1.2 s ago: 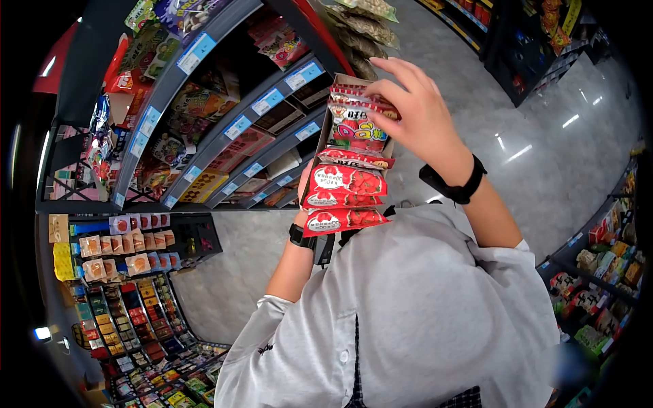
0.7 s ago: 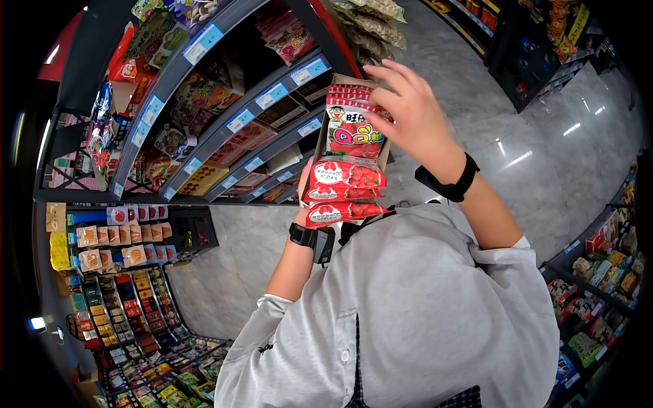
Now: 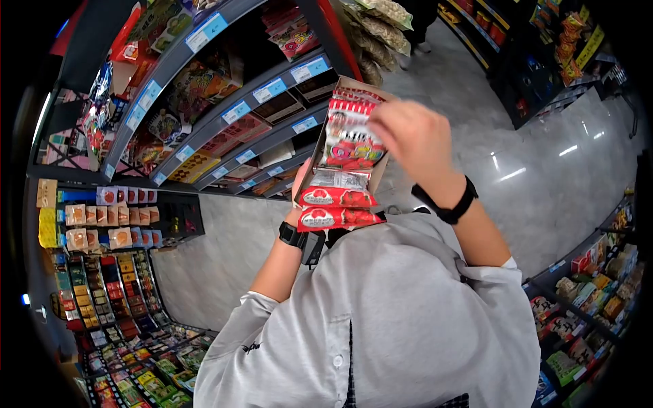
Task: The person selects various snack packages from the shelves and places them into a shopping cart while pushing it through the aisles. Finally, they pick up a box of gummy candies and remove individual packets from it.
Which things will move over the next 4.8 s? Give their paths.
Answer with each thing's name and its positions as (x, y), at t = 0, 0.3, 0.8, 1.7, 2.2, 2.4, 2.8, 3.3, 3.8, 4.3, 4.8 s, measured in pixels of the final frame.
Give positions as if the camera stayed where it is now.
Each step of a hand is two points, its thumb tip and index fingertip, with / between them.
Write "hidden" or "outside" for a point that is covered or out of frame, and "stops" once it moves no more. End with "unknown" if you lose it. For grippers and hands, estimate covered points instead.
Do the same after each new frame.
cardboard box of red strawberry gummy packets: hidden (340, 149) (324, 157) (310, 153) (296, 144) (299, 147) (283, 143) (251, 108) (222, 96) (233, 75) (232, 69)
right hand: (372, 138)/(376, 129) (351, 162)/(352, 148) (327, 138)/(330, 127) (310, 192)/(287, 166) (301, 190)/(266, 134) (279, 155)/(255, 103) (261, 142)/(248, 93) (252, 120)/(214, 91) (221, 92)/(205, 74) (238, 105)/(218, 88) (245, 88)/(242, 80)

